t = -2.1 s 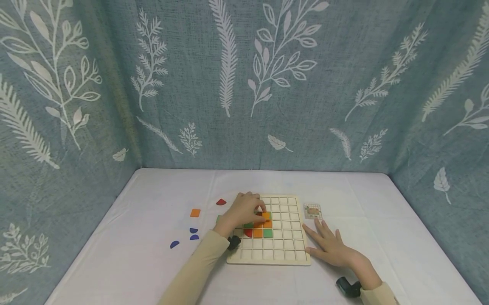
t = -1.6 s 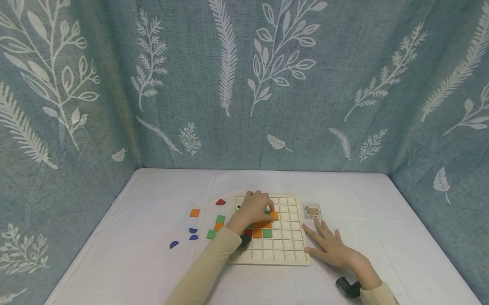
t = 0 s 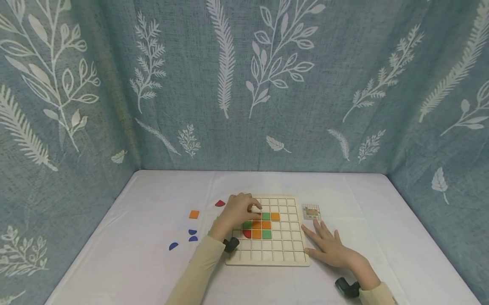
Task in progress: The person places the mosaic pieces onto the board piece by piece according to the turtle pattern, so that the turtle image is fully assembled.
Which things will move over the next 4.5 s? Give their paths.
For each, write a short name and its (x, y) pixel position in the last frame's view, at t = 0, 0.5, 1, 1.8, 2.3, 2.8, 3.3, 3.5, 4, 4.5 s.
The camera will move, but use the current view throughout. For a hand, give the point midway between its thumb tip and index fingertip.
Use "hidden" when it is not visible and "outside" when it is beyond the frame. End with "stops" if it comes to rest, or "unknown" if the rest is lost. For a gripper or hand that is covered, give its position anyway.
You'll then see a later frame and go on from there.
green square tile: (218, 219) hidden hidden (220, 220) (221, 217) (232, 217) (246, 218) (252, 219) (264, 220) (274, 224)
left hand: (252, 212) (235, 212) (217, 214) (209, 218) (211, 216) (221, 215) (235, 218) (241, 219) (252, 220) (263, 222)

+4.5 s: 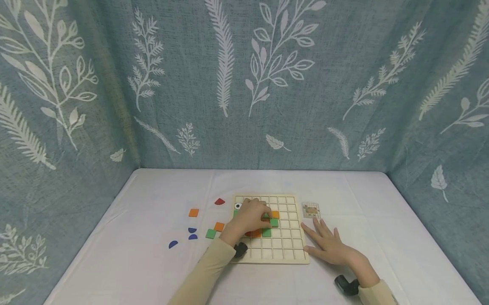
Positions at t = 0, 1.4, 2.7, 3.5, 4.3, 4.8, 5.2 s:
orange square tile: (193, 213) (193, 213) hidden (194, 212) (198, 214) (213, 214) (225, 214)
left hand: (262, 221) (259, 219) (210, 210) (189, 211) (189, 212) (204, 212) (216, 213)

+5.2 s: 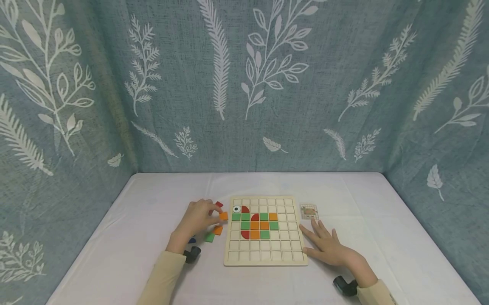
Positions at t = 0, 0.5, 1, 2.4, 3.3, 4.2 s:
orange square tile: (223, 217) (238, 222) (254, 225) (274, 235) stops
left hand: (214, 216) (229, 221) (242, 223) (263, 233) (259, 230) (233, 214)

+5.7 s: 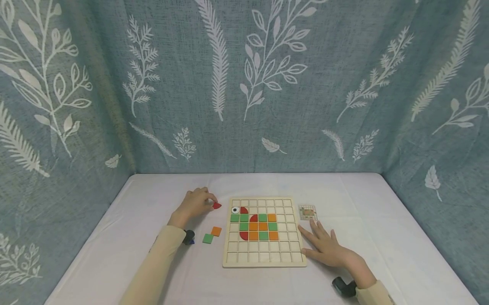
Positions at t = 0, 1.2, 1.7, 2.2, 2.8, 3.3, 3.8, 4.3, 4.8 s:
red quarter-circle tile: (216, 205) (233, 207) (248, 211) (259, 214) (268, 215) (270, 217) (269, 217) (273, 218) (278, 217)
left hand: (207, 204) (225, 208) (238, 212) (249, 215) (258, 216) (258, 214) (260, 213) (263, 216) (268, 216)

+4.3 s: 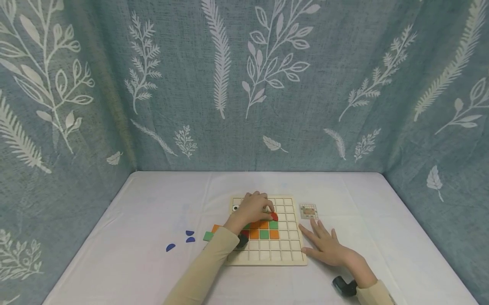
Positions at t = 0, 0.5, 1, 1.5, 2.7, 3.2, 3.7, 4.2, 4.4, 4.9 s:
orange square tile: (216, 228) (216, 228) (216, 228) (216, 228) (216, 228) (216, 228) (216, 229) (218, 226) (219, 224) (232, 225)
left hand: (264, 214) (268, 214) (269, 215) (265, 214) (231, 218) (215, 220) (211, 228) (212, 225) (212, 223) (225, 224)

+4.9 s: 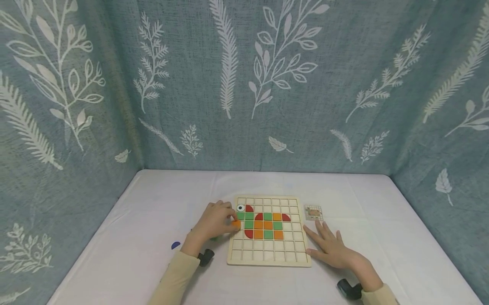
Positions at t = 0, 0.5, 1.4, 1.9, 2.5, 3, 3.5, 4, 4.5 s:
orange square tile: (236, 225) (247, 227) (265, 226) (279, 226) (287, 226) stops
left hand: (229, 224) (240, 227) (257, 225) (271, 224) (279, 224) (279, 225) (276, 224) (262, 224) (247, 223)

